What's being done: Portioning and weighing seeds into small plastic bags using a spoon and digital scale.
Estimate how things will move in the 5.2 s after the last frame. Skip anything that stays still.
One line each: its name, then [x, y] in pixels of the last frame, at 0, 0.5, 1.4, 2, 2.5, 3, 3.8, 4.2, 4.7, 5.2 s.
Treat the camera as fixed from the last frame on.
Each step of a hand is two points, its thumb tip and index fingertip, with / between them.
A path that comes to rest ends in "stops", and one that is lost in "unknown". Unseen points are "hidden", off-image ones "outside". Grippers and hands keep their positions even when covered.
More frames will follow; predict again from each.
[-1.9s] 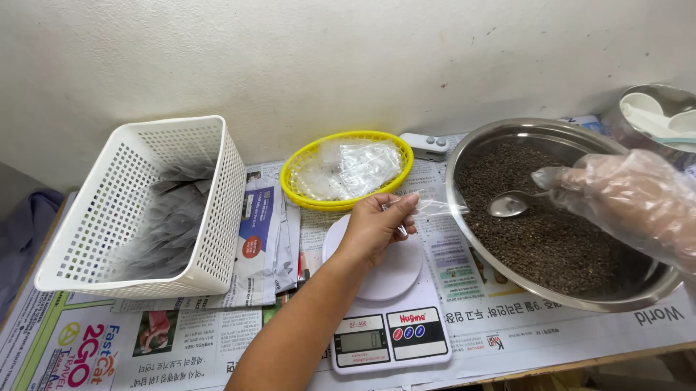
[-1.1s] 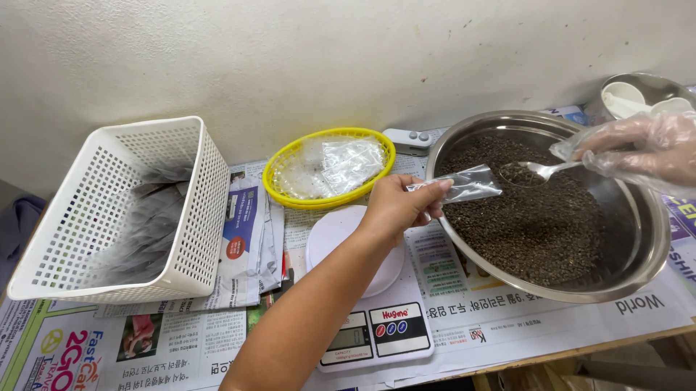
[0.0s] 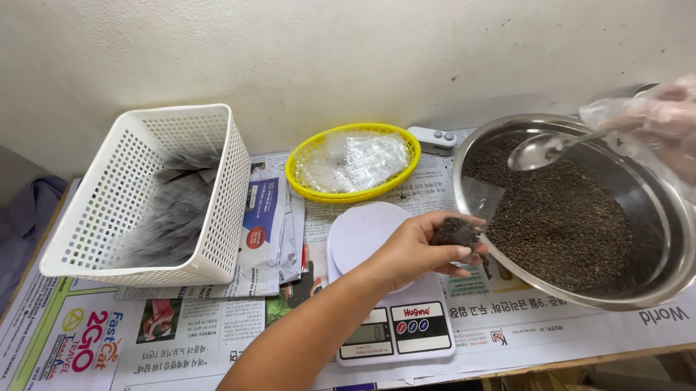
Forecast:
metal spoon: [572, 141] [557, 190] [569, 157] [565, 159] [575, 169] [539, 213] stops
small clear plastic bag: [470, 215] [485, 211] [516, 201] [515, 204] [493, 228] [415, 221] [376, 240] stops
left hand: [468, 253]/[481, 223] [482, 235]/[490, 220] [509, 230]/[514, 201] [517, 224]/[523, 203] [490, 250]/[500, 229] [426, 239]/[434, 216] [329, 226]/[331, 206] [339, 238]/[344, 222] [339, 241]/[345, 228] [357, 256]/[354, 228]
right hand: [640, 124]/[627, 108] [579, 186]/[562, 182] [632, 140]/[609, 127] [633, 131]/[608, 125] [617, 138]/[587, 145] [504, 184]/[498, 161] [397, 222]/[404, 220] [399, 219]/[413, 203] [419, 202]/[425, 210] [400, 209]/[405, 223]

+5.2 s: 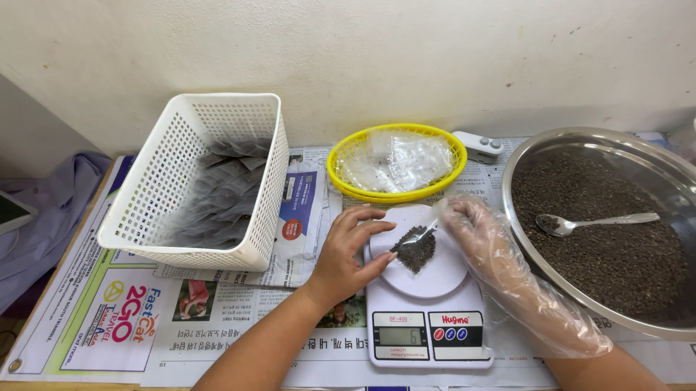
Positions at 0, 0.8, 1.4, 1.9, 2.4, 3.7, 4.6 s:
small clear plastic bag: [419, 243] [539, 195] [544, 197] [537, 204] [464, 218] [419, 237] [419, 237]
left hand: [393, 253]/[392, 225] [528, 220]/[523, 218] [528, 221]/[525, 213] [540, 236]/[546, 211] [473, 245]/[467, 210] [369, 208]/[377, 194] [406, 248]/[393, 201]
right hand: [439, 210]/[442, 224] [605, 182]/[616, 164] [599, 212]/[582, 203] [633, 189]/[634, 172] [489, 213]/[487, 201] [439, 206]/[452, 192] [448, 197]/[445, 205]

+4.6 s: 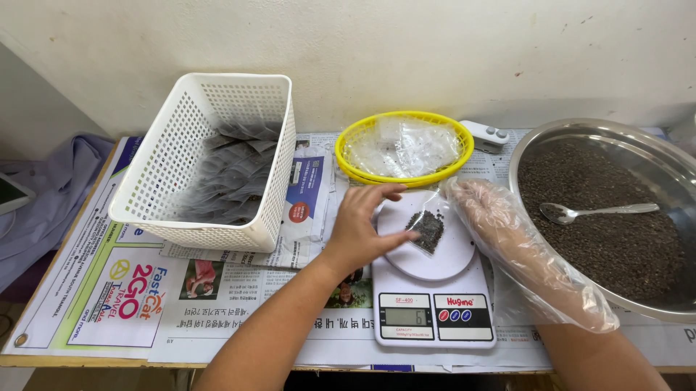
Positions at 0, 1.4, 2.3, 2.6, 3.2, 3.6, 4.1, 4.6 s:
small clear plastic bag: [428, 225] [552, 204] [537, 199] [518, 190] [452, 211] [419, 237] stops
left hand: [415, 235]/[403, 189] [531, 218]/[519, 213] [531, 215]/[520, 211] [510, 218]/[514, 205] [420, 234]/[421, 202] [380, 211]/[385, 195] [372, 209]/[378, 193] [373, 209]/[379, 195]
right hand: [459, 185]/[454, 194] [595, 214]/[572, 187] [621, 182]/[626, 162] [636, 165]/[631, 159] [466, 193]/[467, 187] [433, 209]/[435, 190] [443, 201]/[447, 182] [461, 179]/[453, 175]

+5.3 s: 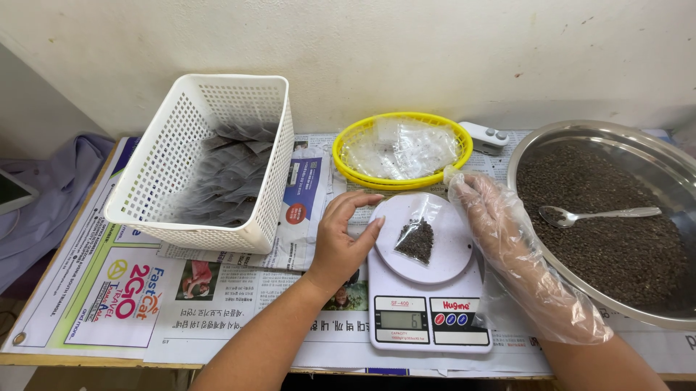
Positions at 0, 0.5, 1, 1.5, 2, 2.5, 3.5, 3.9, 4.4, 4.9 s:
small clear plastic bag: [418, 234] [415, 240] [410, 241] [396, 227] [395, 228] [444, 232] [536, 203] [532, 208] [536, 209] [528, 210]
left hand: [381, 218]/[378, 198] [425, 265]/[405, 203] [424, 259]/[427, 240] [410, 244]/[409, 222] [408, 245]/[406, 224] [461, 247]/[460, 227] [507, 218]/[503, 215] [501, 222]/[496, 223] stops
right hand: [451, 178]/[445, 177] [429, 202]/[433, 207] [477, 227]/[471, 215] [468, 235]/[469, 241] [464, 251]/[469, 251] [573, 218]/[589, 217] [591, 212]/[559, 183] [589, 218]/[549, 191] [578, 223]/[547, 193] [574, 225]/[550, 182]

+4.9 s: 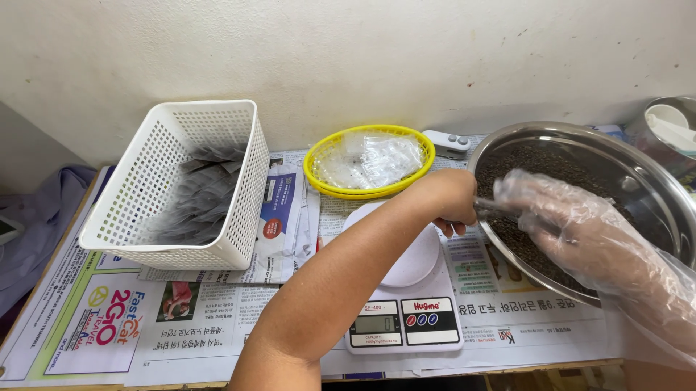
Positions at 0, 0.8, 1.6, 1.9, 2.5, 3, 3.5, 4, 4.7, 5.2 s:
small clear plastic bag: [493, 207] [500, 203] [407, 223] [401, 236] [399, 236] [399, 236] [397, 243] [337, 216] [238, 152] [243, 166]
left hand: [471, 223]/[468, 222] [487, 231]/[490, 218] [409, 237]/[406, 219] [348, 221]/[350, 203] [336, 214]/[344, 202] [347, 219]/[347, 205] [403, 270]/[381, 234] [360, 222]/[344, 189] [227, 149]/[232, 144] [227, 164]/[236, 167]
right hand: [530, 218]/[504, 179] [574, 174]/[585, 146] [417, 205]/[416, 204] [409, 214]/[408, 213] [415, 198]/[419, 191] [417, 184]/[416, 181] [400, 214]/[411, 219] [341, 218]/[338, 175] [309, 144]/[304, 137] [354, 159]/[342, 151]

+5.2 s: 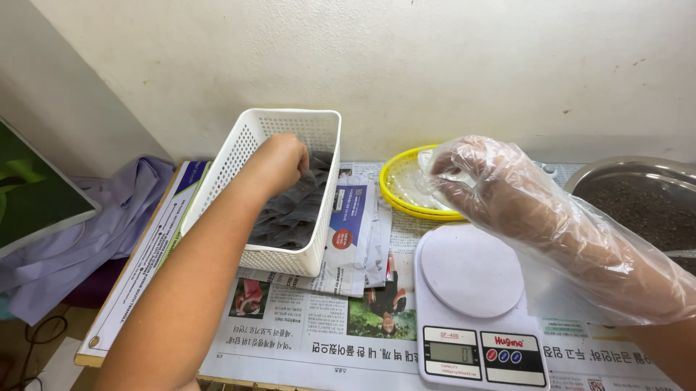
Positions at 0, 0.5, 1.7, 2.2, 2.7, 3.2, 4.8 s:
metal spoon: [683, 258] [683, 258] [683, 258] [683, 258] [683, 258] [683, 258] [638, 256]
small clear plastic bag: hidden hidden hidden hidden [452, 176] [457, 176] [522, 226]
left hand: [293, 171]/[302, 174] [297, 179]/[304, 181] [287, 166]/[286, 163] [287, 168]/[290, 169] [285, 143]/[292, 143] [438, 207]/[435, 167] [503, 220]/[490, 219]
right hand: [440, 180]/[427, 171] [445, 199]/[433, 188] [446, 204]/[436, 194] [511, 183]/[511, 175] [455, 178]/[462, 169] [473, 177]/[472, 170] [650, 249]/[655, 255]

